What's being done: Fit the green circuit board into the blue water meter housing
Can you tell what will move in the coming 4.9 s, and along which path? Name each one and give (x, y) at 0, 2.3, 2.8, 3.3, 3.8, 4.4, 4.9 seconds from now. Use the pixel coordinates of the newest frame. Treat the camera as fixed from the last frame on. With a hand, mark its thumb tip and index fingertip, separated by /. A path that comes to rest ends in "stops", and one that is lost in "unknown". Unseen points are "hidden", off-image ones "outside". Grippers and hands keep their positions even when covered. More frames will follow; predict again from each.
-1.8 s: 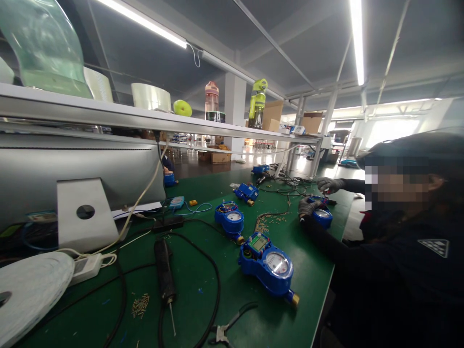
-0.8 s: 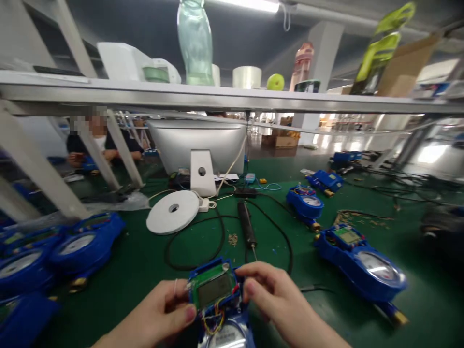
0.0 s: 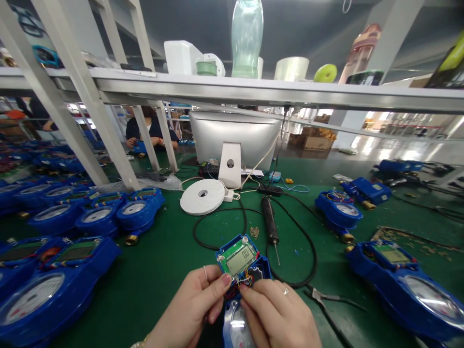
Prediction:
left hand: (235, 271)/(230, 293) (243, 281)/(239, 282) (231, 273)/(232, 285) (233, 278)/(236, 281) (235, 279)/(235, 288) (234, 278)/(233, 288) (235, 278)/(240, 292)
right hand: (253, 300)/(242, 293) (248, 291)/(251, 297) (255, 292)/(246, 286) (252, 291)/(244, 293) (249, 290)/(247, 299) (246, 291)/(242, 308) (247, 286)/(243, 303)

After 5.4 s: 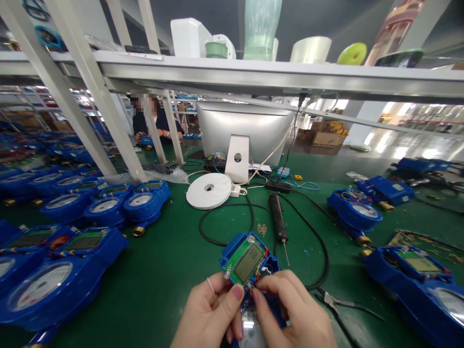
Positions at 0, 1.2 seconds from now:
left hand: (246, 283)/(247, 287) (248, 285)/(246, 297)

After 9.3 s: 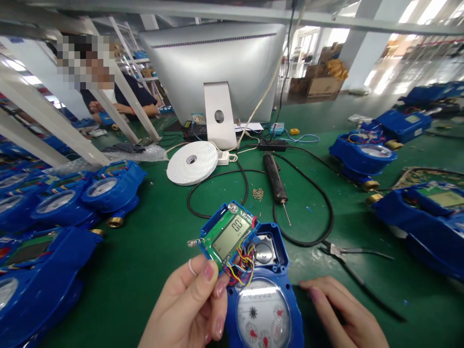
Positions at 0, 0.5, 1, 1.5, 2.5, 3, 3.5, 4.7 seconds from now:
green circuit board with LCD in blue tray: (229, 236) (228, 236) (247, 248) (257, 257) (263, 266) (260, 264) (263, 264) (263, 267)
left hand: (218, 259)/(218, 294) (222, 268)/(214, 295) (234, 272)/(236, 280) (243, 277)/(248, 282) (243, 282)/(251, 284) (249, 292)/(256, 296) (252, 299)/(238, 300) (250, 302)/(241, 306)
right hand: (311, 296)/(301, 289) (314, 296)/(304, 295) (320, 295)/(309, 291) (269, 281)/(264, 213) (270, 292)/(271, 227) (270, 285)/(269, 226) (271, 281)/(267, 226) (271, 299)/(268, 226)

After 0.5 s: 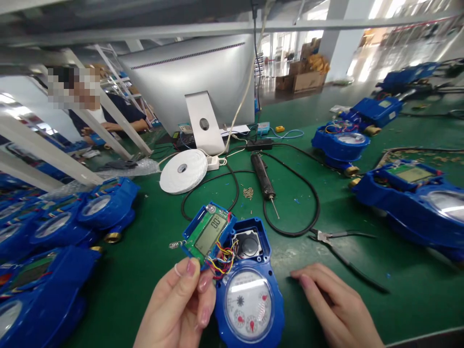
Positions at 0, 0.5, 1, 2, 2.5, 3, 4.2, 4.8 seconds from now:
green circuit board with LCD in blue tray: (210, 233) (228, 242) (235, 248) (243, 256) (240, 254) (244, 254) stops
left hand: (202, 261)/(200, 288) (214, 263)/(221, 273) (219, 265)/(229, 271) (224, 272)/(236, 274) (224, 278)/(235, 282) (230, 284)/(225, 290) (226, 286)/(225, 294) (226, 285)/(226, 290)
right hand: (301, 280)/(292, 280) (303, 278)/(295, 276) (249, 269)/(238, 208) (254, 280)/(246, 220) (254, 274)/(246, 219) (255, 270)/(244, 220) (254, 285)/(245, 219) (256, 286)/(246, 221)

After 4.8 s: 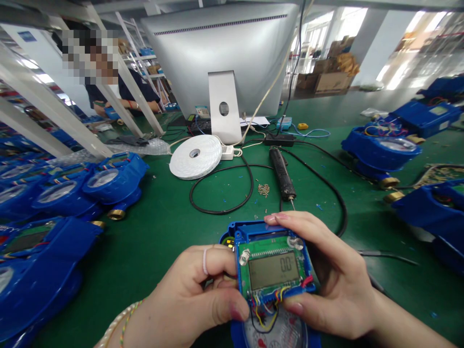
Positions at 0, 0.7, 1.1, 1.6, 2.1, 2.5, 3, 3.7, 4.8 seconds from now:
left hand: (256, 306)/(247, 306) (257, 308)/(248, 308) (255, 310)/(246, 313) (259, 313)/(254, 309) (256, 310)/(249, 306) (257, 310)/(248, 310) (256, 302)/(256, 278) (252, 290)/(240, 257) (245, 281)/(249, 256)
right hand: (286, 307)/(282, 223) (285, 305)/(279, 223) (285, 306)/(279, 221) (285, 305)/(279, 223) (285, 303)/(279, 222) (285, 303)/(280, 221) (280, 284)/(297, 219) (279, 281)/(291, 228) (279, 279)/(297, 223)

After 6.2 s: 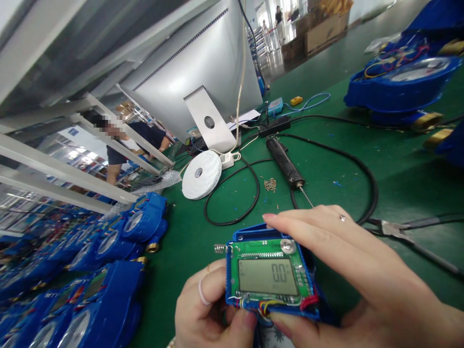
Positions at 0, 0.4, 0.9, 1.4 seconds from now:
left hand: (258, 304)/(257, 277) (266, 324)/(259, 284) (267, 310)/(262, 278) (255, 319)/(241, 272)
right hand: (274, 280)/(271, 223) (276, 287)/(271, 225) (273, 299)/(269, 230) (274, 307)/(275, 235)

